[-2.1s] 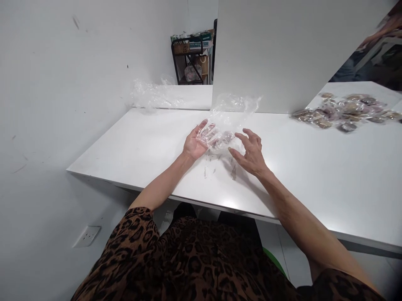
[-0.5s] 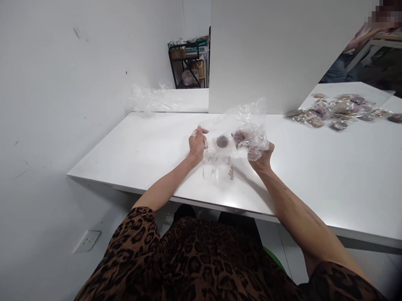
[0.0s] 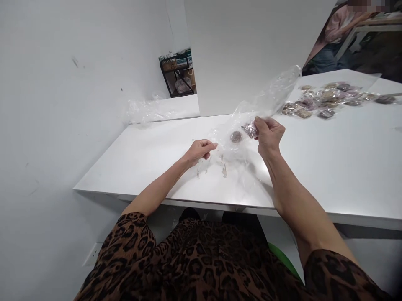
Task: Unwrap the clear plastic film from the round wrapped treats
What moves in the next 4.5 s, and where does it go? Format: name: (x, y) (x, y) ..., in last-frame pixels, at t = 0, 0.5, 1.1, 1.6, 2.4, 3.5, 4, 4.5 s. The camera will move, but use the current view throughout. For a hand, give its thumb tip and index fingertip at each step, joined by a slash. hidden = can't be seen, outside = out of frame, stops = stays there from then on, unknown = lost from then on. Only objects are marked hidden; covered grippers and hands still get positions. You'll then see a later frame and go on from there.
clear plastic film: (251, 124) (268, 111) (249, 145) (229, 147) (235, 72) (160, 101) (149, 105) hidden
purple wrapped treat: (251, 130) (265, 122) (250, 135) (236, 130) (224, 145) (224, 145) (224, 145) (229, 141)
brown wrapped treat: (236, 136) (248, 128) (241, 150) (224, 144) (226, 163) stops
left hand: (222, 144)/(214, 148) (215, 144)/(212, 145) (225, 130)/(217, 121) (229, 124)/(221, 131) outside/(216, 13) (151, 98)/(153, 103) (199, 142)/(200, 140) (219, 161)/(220, 158)
right hand: (256, 112)/(256, 125) (272, 105)/(272, 116) (248, 122)/(252, 125) (249, 120)/(251, 127) (254, 119)/(256, 119) (238, 130)/(237, 130) (229, 140)/(232, 138) (226, 144)/(230, 141)

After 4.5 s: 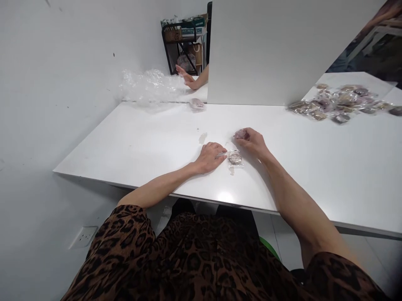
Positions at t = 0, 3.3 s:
right hand: (236, 138)/(239, 135) outside

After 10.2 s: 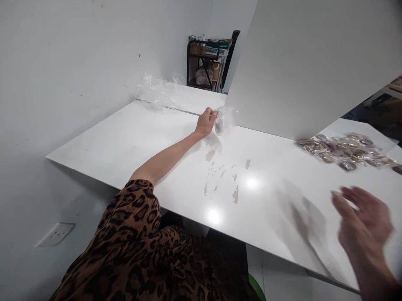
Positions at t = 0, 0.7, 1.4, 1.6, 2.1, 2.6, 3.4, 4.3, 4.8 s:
clear plastic film: (224, 122) (239, 152) (245, 143) (243, 142) (224, 169) (227, 171) (248, 168) (207, 120) (191, 103)
pink wrapped treat: hidden (256, 164) (230, 159) (226, 158) (214, 156) (219, 161) hidden (235, 162) (235, 162)
brown wrapped treat: hidden (232, 163) (242, 170) (235, 167) (220, 169) (228, 173) hidden (236, 176) (236, 176)
left hand: (216, 113)/(214, 118) (219, 139)/(226, 149) (238, 173)/(240, 153) (233, 156)/(231, 156) (202, 137)/(202, 135) (210, 133)/(207, 138) (232, 158)/(225, 142) (233, 159)/(225, 133) (172, 91)/(175, 97)
right hand: (318, 188)/(336, 181) (258, 147)/(253, 154) (273, 103)/(250, 118) (304, 100)/(277, 113) (258, 196)/(257, 190) (229, 161)/(231, 159) (263, 117)/(266, 127) unknown

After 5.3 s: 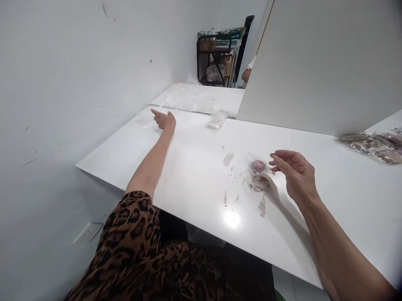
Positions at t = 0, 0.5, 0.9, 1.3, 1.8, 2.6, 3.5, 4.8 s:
clear plastic film: (217, 120) (220, 118) (242, 135) (271, 163) (254, 165) (245, 159) (256, 172) (287, 195)
left hand: (172, 109)/(157, 106) (220, 125)/(218, 117) (235, 136)/(242, 137) (270, 168)/(255, 148) (237, 146)/(250, 151) (229, 134)/(244, 133) (231, 140)/(243, 145) (324, 17)/(339, 48)
right hand: (271, 157)/(275, 154) (267, 159)/(267, 156) (272, 157)/(271, 153) (283, 158)/(288, 159) (271, 163)/(275, 154) (261, 179)/(275, 140) (318, 150)/(293, 151) (293, 152)/(287, 151)

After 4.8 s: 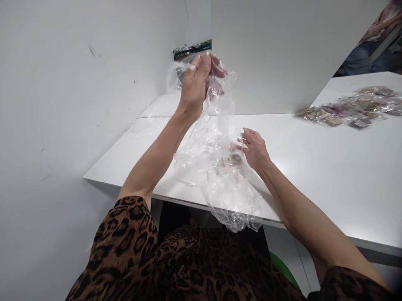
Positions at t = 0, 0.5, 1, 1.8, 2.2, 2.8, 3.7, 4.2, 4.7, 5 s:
pink wrapped treat: (230, 147) (230, 147) (230, 147) (230, 147) (230, 147) (236, 147) (242, 158) (296, 151) hidden hidden
brown wrapped treat: (236, 158) (236, 158) (236, 158) (236, 158) (236, 158) (236, 158) (241, 164) (294, 158) hidden hidden
clear plastic film: (214, 146) (228, 93) (240, 114) (180, 83) (152, 114) stops
tan wrapped treat: hidden hidden (241, 95) (217, 153) (217, 153) (217, 153) (211, 153) stops
left hand: (208, 51)/(219, 65) outside (227, 57)/(242, 88) (158, 74)/(162, 86) (179, 112)/(176, 108) (224, 157)/(221, 152) (220, 158)/(216, 153) (219, 157)/(216, 153) (220, 156)/(217, 153) (219, 153)/(220, 151)
right hand: (243, 129)/(245, 130) (256, 121)/(249, 121) (238, 138)/(236, 137) (245, 134)/(240, 128) (236, 138)/(238, 137) (229, 149)/(235, 147) (236, 166)/(238, 152) (283, 151)/(290, 147) (295, 111)/(305, 115) (225, 160)/(228, 149)

